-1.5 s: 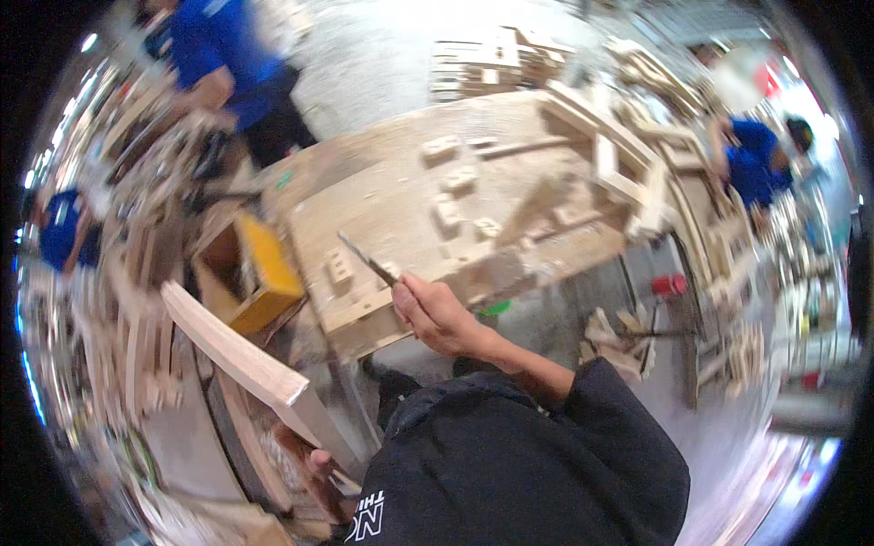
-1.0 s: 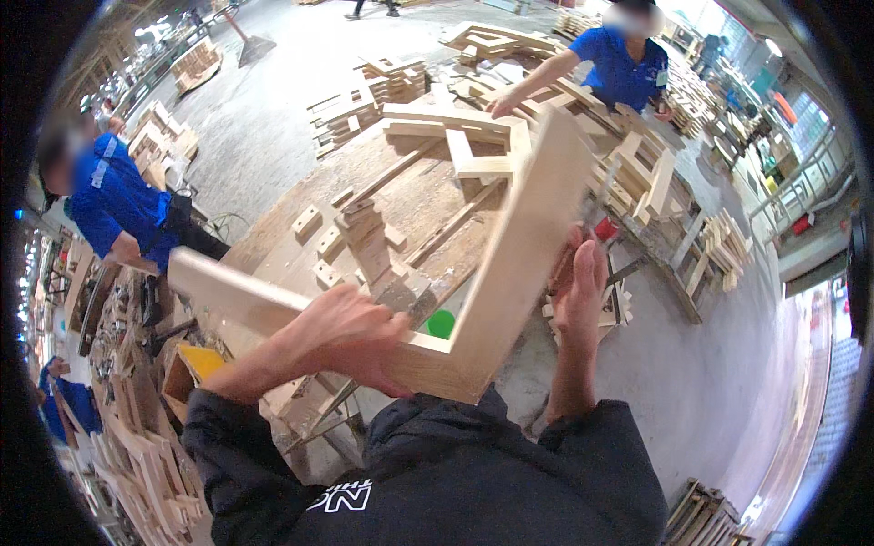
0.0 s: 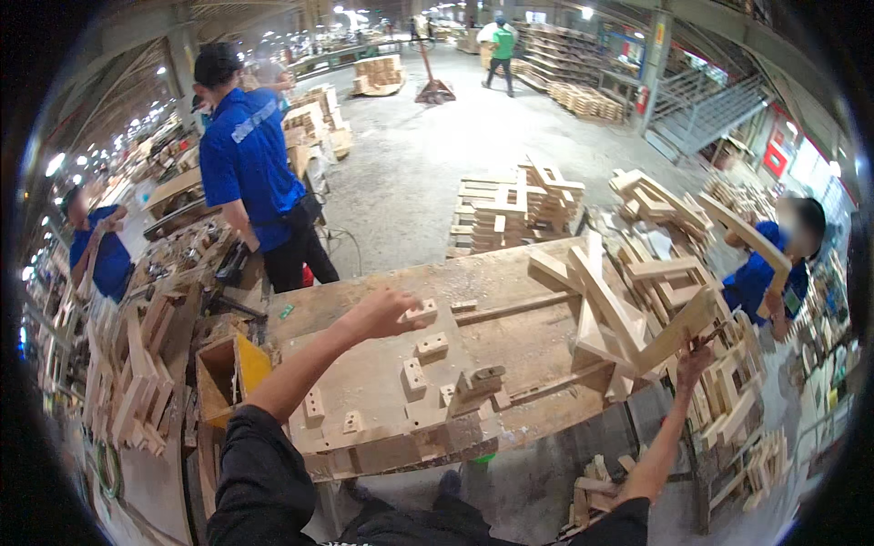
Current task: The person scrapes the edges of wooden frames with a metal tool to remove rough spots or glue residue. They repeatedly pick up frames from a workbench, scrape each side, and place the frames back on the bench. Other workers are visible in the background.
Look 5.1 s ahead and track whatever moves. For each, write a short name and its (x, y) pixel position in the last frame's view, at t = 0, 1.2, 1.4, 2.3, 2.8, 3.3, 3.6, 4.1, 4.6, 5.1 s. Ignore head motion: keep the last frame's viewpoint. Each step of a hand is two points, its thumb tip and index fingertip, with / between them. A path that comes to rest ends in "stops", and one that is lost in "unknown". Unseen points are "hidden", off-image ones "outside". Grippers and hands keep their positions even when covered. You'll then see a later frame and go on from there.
metal scraper: (707, 337) hidden hidden hidden hidden hidden hidden hidden (535, 457) (503, 436)
L-shaped wooden frame: (636, 355) (637, 313) (626, 314) hidden hidden hidden hidden hidden (637, 323) (637, 323)
L-shaped wooden frame: hidden hidden hidden hidden (89, 389) (82, 394) (98, 296) (407, 500) (451, 448) (442, 429)
left hand: (432, 328)/(428, 312) (408, 403)/(395, 391) (403, 403)/(391, 394) (254, 449)/(248, 447) (181, 508)/(173, 519) (181, 506)/(173, 518) (131, 444)/(112, 447) (321, 485)/(318, 463) (350, 479)/(347, 460) (362, 468)/(352, 429)
right hand: (685, 334)/(699, 336) (617, 360)/(633, 352) (592, 355)/(622, 355) (396, 291)/(402, 236) (113, 406)/(101, 382) (90, 398)/(82, 372) (52, 265)/(62, 258) (495, 380)/(547, 332) (450, 454)/(499, 448) (438, 432)/(496, 414)

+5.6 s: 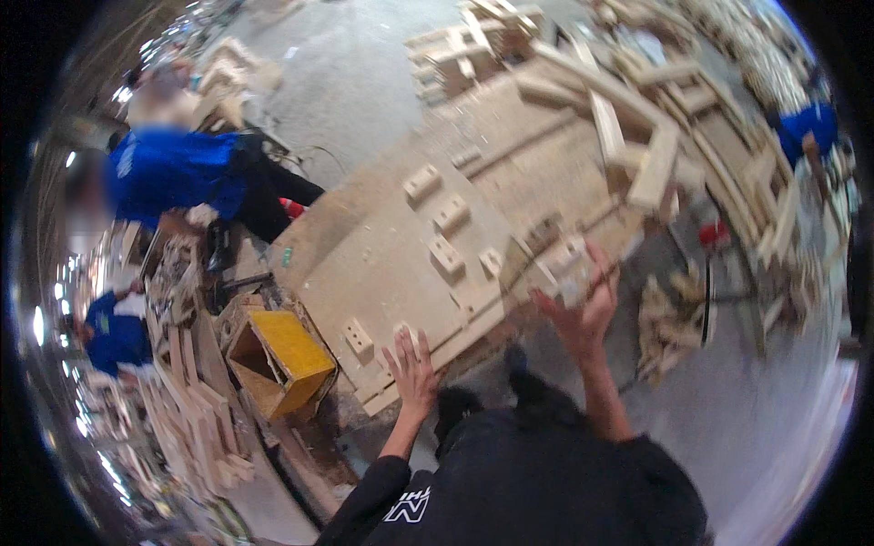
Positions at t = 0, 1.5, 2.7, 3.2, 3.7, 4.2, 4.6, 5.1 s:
metal scraper: (598, 280) hidden hidden (355, 427) (323, 467) (370, 474) (339, 450) (328, 537)
L-shaped wooden frame: (526, 291) (522, 293) (356, 381) (315, 443) (310, 517) outside (306, 522) (317, 545)
left hand: (448, 364)/(419, 330) (459, 355)/(422, 324) (413, 432)/(411, 421) (383, 473)/(383, 462) (370, 524)/(369, 516) outside/(377, 541) (355, 540)/(359, 519) outside/(366, 533)
right hand: (534, 295)/(589, 246) (511, 283)/(561, 261) (435, 390)/(450, 386) (375, 432)/(379, 428) (338, 469)/(348, 463) (374, 473)/(392, 470) (352, 454)/(367, 462) (358, 545)/outside

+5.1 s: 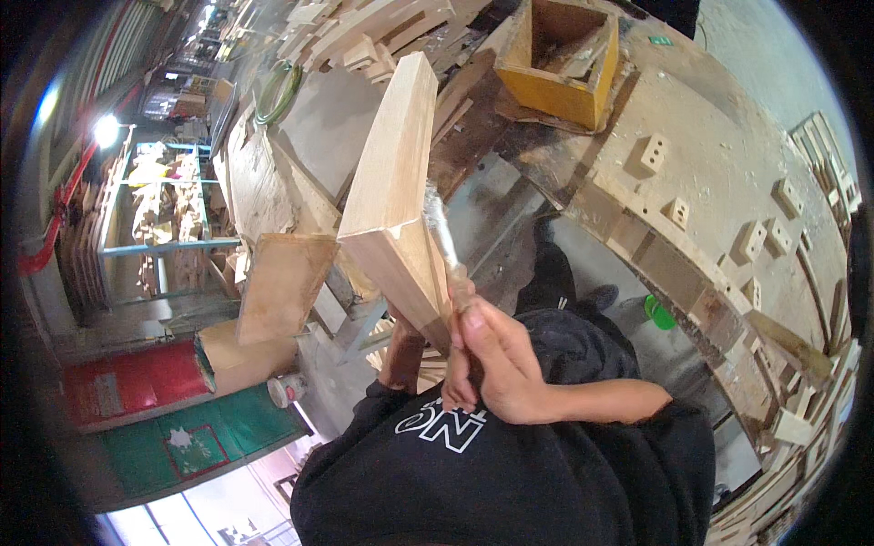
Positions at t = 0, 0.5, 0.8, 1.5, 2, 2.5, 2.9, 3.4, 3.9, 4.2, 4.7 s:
metal scraper: (445, 248) (441, 281) (414, 273) (442, 188) (458, 217) (685, 279) hidden hidden hidden hidden hidden
L-shaped wooden frame: (386, 225) (397, 239) (389, 234) (364, 282) (347, 284) (408, 202) (686, 322) (719, 449) (770, 413) (774, 386) (810, 396)
left hand: (367, 284)/(443, 276) (393, 309)/(457, 295) (381, 296)/(444, 282) (336, 312)/(390, 316) (322, 307)/(380, 314) (407, 238)/(475, 243) (683, 392)/(727, 327) (758, 461)/(795, 453) unknown
right hand: (476, 310)/(458, 340) (455, 337)/(441, 366) (431, 327)/(427, 365) (456, 207)/(458, 207) (472, 234)/(465, 221) (676, 304)/(669, 314) (720, 545)/(727, 497) outside (721, 535)/(724, 526) (748, 508)/(748, 504) (777, 481)/(779, 469)

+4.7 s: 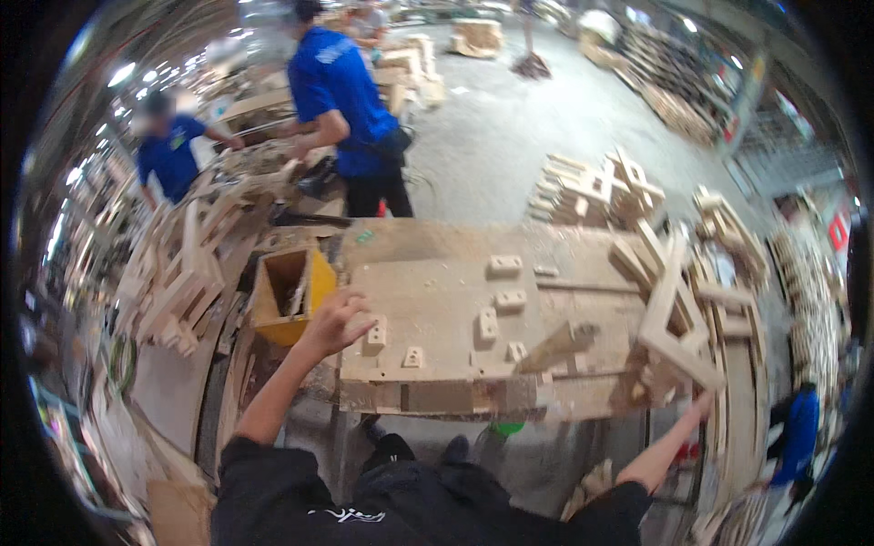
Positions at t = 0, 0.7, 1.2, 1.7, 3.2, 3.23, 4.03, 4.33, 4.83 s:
metal scraper: hidden (744, 346) (314, 186) (156, 287) (552, 416) (558, 415) (593, 403) (595, 397) (620, 370)
L-shaped wooden frame: (655, 334) (638, 341) stops
L-shaped wooden frame: (195, 277) (195, 277) (195, 277) (191, 272) (503, 402) (503, 400) (453, 383) (502, 396) (518, 386)
left hand: (371, 327)/(365, 313) (354, 394)/(348, 385) (290, 426)/(286, 423) (236, 408)/(232, 407) (424, 409)/(424, 386) (428, 407)/(429, 381) (435, 409)/(439, 380) (433, 407)/(438, 374) (451, 394)/(459, 366)
right hand: (700, 384)/(693, 380) (712, 342)/(716, 336) (309, 227)/(324, 210) (181, 301)/(167, 276) (511, 401)/(553, 400) (513, 398)/(557, 398) (536, 394)/(581, 391) (525, 370)/(571, 369) (562, 357)/(586, 354)

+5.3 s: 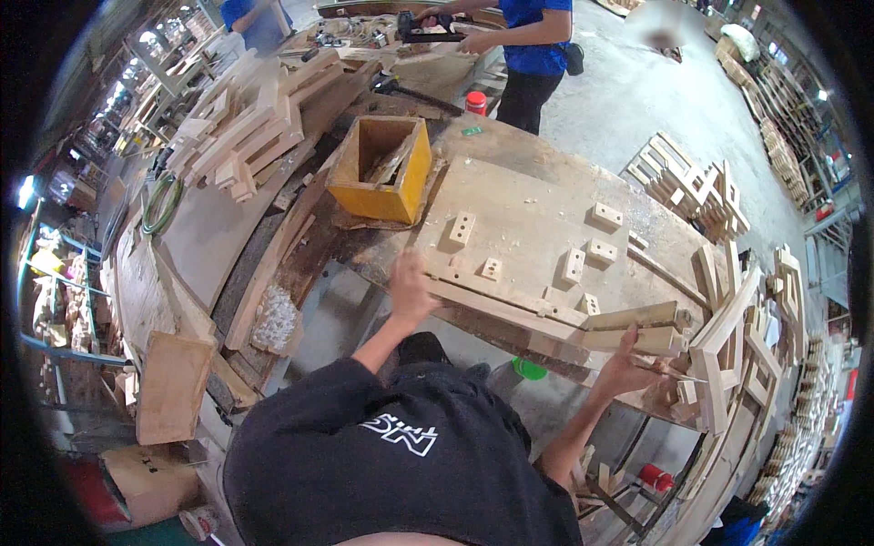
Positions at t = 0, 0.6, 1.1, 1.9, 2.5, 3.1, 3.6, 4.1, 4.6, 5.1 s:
metal scraper: (669, 373) (656, 402) (504, 224) (267, 312) (289, 312) (301, 294) (320, 303) (269, 240) (207, 281) (189, 252)
L-shaped wooden frame: (590, 339) (583, 361) (445, 277) (240, 301) (222, 340) (231, 314) (230, 320) (189, 270) (177, 286) (176, 269)
left hand: (447, 296)/(426, 253) (502, 352)/(523, 310) (421, 355)/(427, 338) (269, 357)/(272, 349) (252, 373)/(254, 370) (254, 355)/(258, 348) (251, 360)/(254, 351) (168, 308)/(224, 291) (211, 313)/(231, 301) (213, 276)/(229, 283)
right hand: (637, 327)/(660, 352) (623, 356)/(645, 367) (467, 264)/(486, 258) (278, 323)/(291, 322) (286, 309)/(304, 320) (310, 296)/(321, 309) (325, 306)/(334, 314) (282, 256)/(281, 279) (223, 302)/(228, 326) (207, 266)/(212, 298)

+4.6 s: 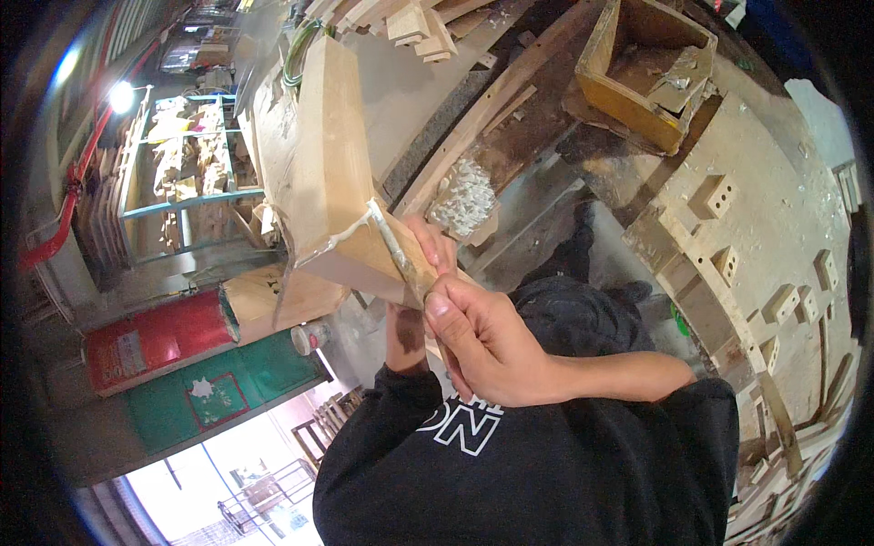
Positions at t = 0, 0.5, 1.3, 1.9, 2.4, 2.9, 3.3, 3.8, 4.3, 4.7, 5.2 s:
metal scraper: (400, 255) (368, 243) (486, 176) (514, 200) (512, 204) (652, 122) (584, 169) (507, 159) (462, 139) (456, 191) (463, 177)
L-shaped wooden frame: (341, 239) (340, 233) (317, 251) (313, 250) (318, 249) (511, 133) (564, 119) (456, 148) (399, 194) (406, 180) (406, 181)
left hand: (405, 296)/(431, 250) (417, 266)/(435, 242) (327, 259)/(381, 258) (335, 243)/(381, 255) (337, 242)/(391, 258) (518, 204)/(495, 182) (580, 186)/(518, 181) (483, 191)/(453, 215) (421, 216)/(411, 244) (431, 212)/(417, 229) (435, 211)/(418, 235)
right hand: (432, 304)/(437, 333) (418, 299)/(424, 335) (490, 181)/(489, 175) (528, 216)/(527, 203) (523, 219)/(521, 208) (661, 191)/(661, 156) (618, 241)/(611, 196) (547, 196)/(525, 167) (492, 167)/(475, 147) (512, 198)/(465, 182) (528, 187)/(471, 169)

